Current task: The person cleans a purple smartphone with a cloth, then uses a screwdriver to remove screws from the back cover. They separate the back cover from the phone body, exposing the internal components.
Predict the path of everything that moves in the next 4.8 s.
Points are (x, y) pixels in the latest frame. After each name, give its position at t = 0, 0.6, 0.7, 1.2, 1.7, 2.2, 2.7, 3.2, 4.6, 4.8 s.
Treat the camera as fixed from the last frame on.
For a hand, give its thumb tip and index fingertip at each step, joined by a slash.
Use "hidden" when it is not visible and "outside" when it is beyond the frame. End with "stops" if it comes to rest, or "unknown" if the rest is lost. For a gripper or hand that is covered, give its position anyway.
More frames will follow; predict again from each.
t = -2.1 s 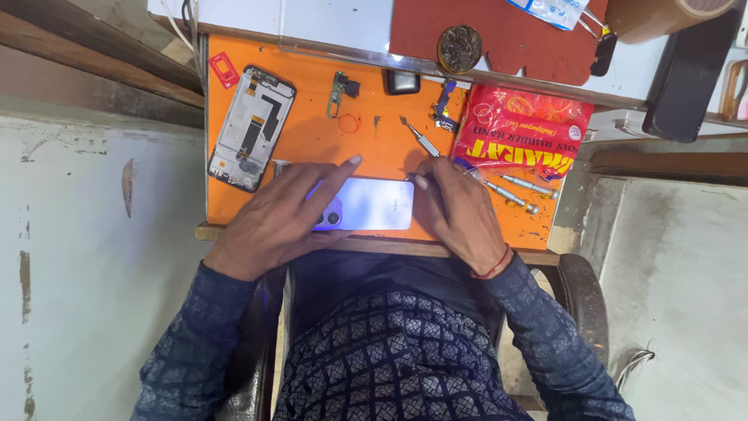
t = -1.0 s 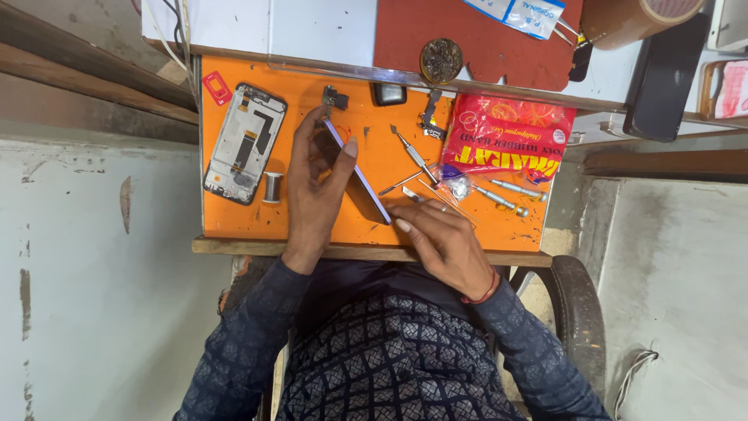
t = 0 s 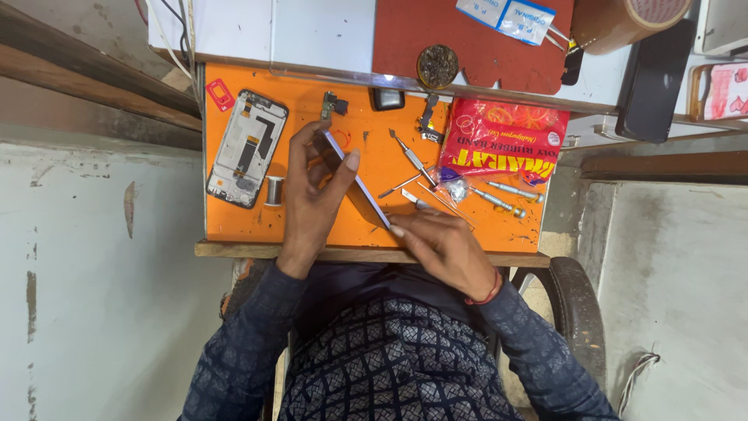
purple smartphone: (355, 179) (343, 178) (344, 178) (341, 172) (341, 174) (340, 177) (343, 177) stops
silver utility knife: (428, 208) hidden hidden hidden hidden hidden hidden (446, 224) hidden hidden
left hand: (355, 160)/(326, 124) (343, 162)/(306, 125) (343, 162)/(306, 125) (337, 158)/(295, 132) (338, 159)/(295, 132) (341, 161)/(298, 147) (344, 163)/(302, 148) stops
right hand: (400, 235)/(390, 218) (411, 219)/(404, 206) (404, 218)/(389, 201) (407, 215)/(402, 202) (405, 216)/(403, 202) (406, 216)/(406, 205) stops

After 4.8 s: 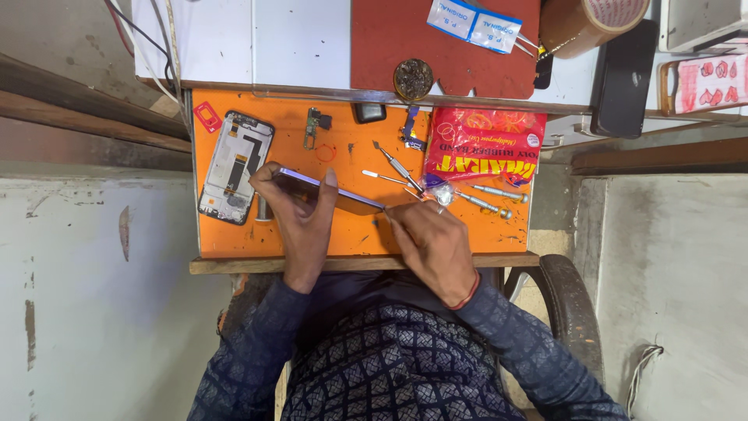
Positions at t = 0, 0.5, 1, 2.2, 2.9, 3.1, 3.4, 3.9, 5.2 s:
purple smartphone: (332, 191) (332, 192) (341, 199) (343, 205) (395, 199) (491, 172) outside outside outside
left hand: (331, 178)/(288, 168) (333, 176)/(289, 163) (346, 188)/(305, 164) (355, 199)/(318, 166) (386, 218)/(373, 198) (383, 207)/(360, 155) (369, 189)/(362, 168) (361, 186)/(365, 170) (386, 200)/(391, 174)
right hand: (396, 224)/(393, 213) (404, 223)/(398, 207) (396, 233)/(386, 216) (389, 245)/(385, 231) (412, 207)/(404, 183) (509, 184)/(498, 168) outside outside outside

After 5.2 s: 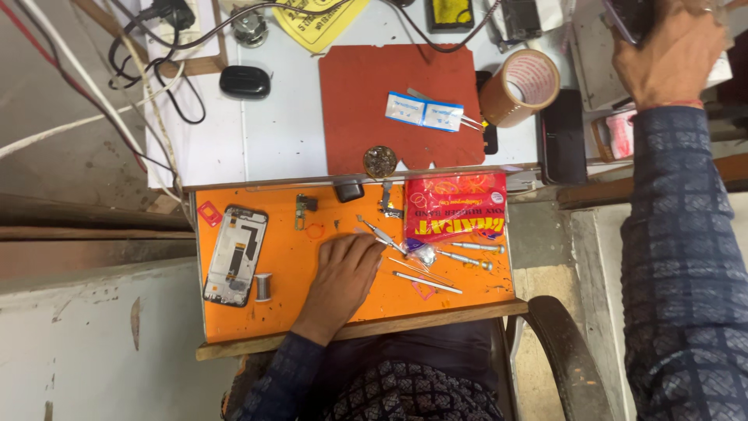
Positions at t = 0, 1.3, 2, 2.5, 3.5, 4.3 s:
purple smartphone: (631, 16) (635, 17) (672, 9) (375, 258) (389, 352) (388, 356)
silver utility knife: (427, 283) (457, 252) (456, 254) (456, 254) hidden hidden
metal scalpel pry tool: (381, 235) (386, 213) (391, 218) stops
left hand: (379, 266)/(380, 242) (414, 261)/(418, 243) (339, 229)/(339, 228) (324, 234)/(346, 219) (358, 294)/(407, 278) (354, 305)/(411, 299)
right hand: (628, 41)/(656, 18) (638, 41)/(663, 16) (670, 28)/(686, 5) (404, 276)/(401, 252) (424, 305)/(418, 295) (425, 311)/(423, 298)

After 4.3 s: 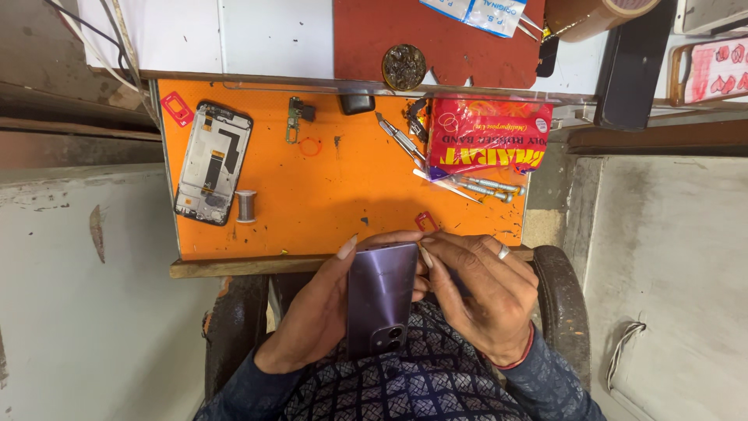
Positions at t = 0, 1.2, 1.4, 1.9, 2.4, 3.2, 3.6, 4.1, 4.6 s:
purple smartphone: (381, 299) (372, 305) (363, 306) (358, 303) (373, 307) (376, 312) (386, 314) (391, 316) (392, 322)
silver utility knife: hidden hidden (488, 194) (473, 216) (452, 247) (452, 253) (460, 267) (474, 269) hidden
left hand: (347, 238)/(413, 238) (329, 255)/(362, 213) (311, 244)/(379, 219) (304, 243)/(386, 243) (341, 245)/(404, 259) (356, 250)/(411, 270) (358, 262)/(388, 248) (364, 261)/(416, 299) (365, 262)/(426, 309)
right hand: (431, 255)/(433, 240) (515, 233)/(517, 226) (536, 180)/(533, 178) (462, 218)/(462, 210) (397, 262)/(383, 247) (394, 261)/(387, 250) (399, 274)/(393, 254) (410, 275)/(399, 258) (425, 276)/(409, 267)

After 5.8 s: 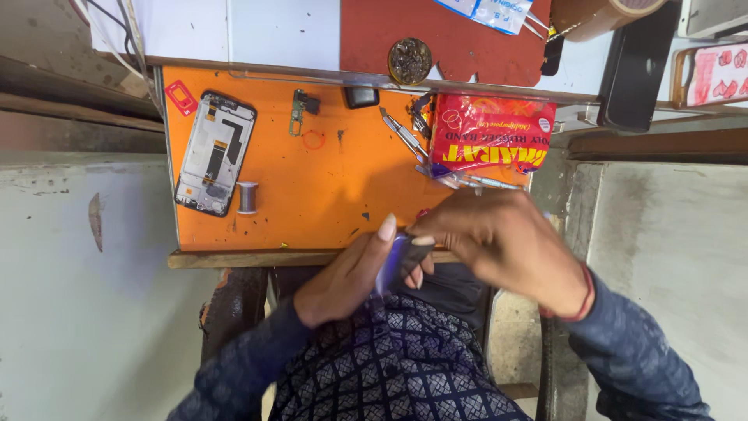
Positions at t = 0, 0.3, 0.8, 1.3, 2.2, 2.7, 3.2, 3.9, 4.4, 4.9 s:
purple smartphone: (400, 263) (390, 209) (389, 177) (393, 174) (401, 178) (405, 178) (407, 176) (415, 176) stops
left hand: (386, 218)/(424, 265) (381, 166)/(421, 206) (360, 152)/(385, 138) (415, 196)/(372, 126) (419, 200)/(386, 141) (417, 199)/(391, 142) (418, 199)/(395, 142) (423, 200)/(407, 143) (425, 202)/(410, 143) (425, 199)/(414, 144)
right hand: (442, 235)/(417, 227) (439, 195)/(415, 178) (425, 151)/(415, 136) (418, 152)/(420, 137) (427, 162)/(430, 154) (442, 171)/(428, 154) (443, 162)/(435, 151) (468, 170)/(437, 149) (459, 183)/(439, 158) (458, 173)/(441, 146)

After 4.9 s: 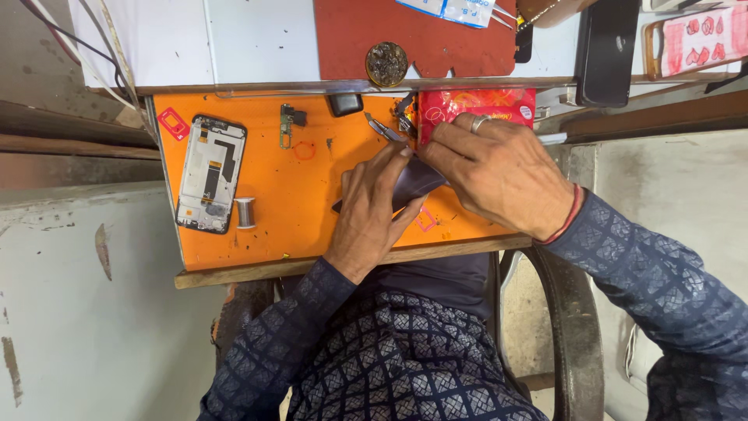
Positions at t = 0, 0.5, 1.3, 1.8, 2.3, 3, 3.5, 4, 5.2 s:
purple smartphone: (411, 184) (414, 185) (414, 188) (414, 190) (413, 192) (356, 176) (348, 176) (346, 189) (325, 196)
silver utility knife: (503, 144) (508, 150) (519, 161) (512, 163) (465, 173) (417, 184) (439, 187) stops
black phone screen panel: (524, 42) (524, 42) (524, 42) (524, 42) (524, 42) (524, 42) (537, 27) (544, 44) (425, 77)
left hand: (421, 200)/(404, 148) (422, 204)/(411, 154) (425, 205)/(407, 167) (425, 203)/(407, 168) (423, 205)/(411, 162) (377, 167)/(338, 132) (366, 171)/(332, 131) (363, 177)/(326, 142) (342, 190)/(300, 168)
right hand: (451, 171)/(430, 147) (445, 159)/(434, 153) (461, 162)/(450, 152) (446, 175)/(438, 162) (435, 171)/(434, 168) (416, 182)/(412, 175) (516, 79)/(532, 44) (558, 62)/(556, 52) (452, 108)/(454, 92)

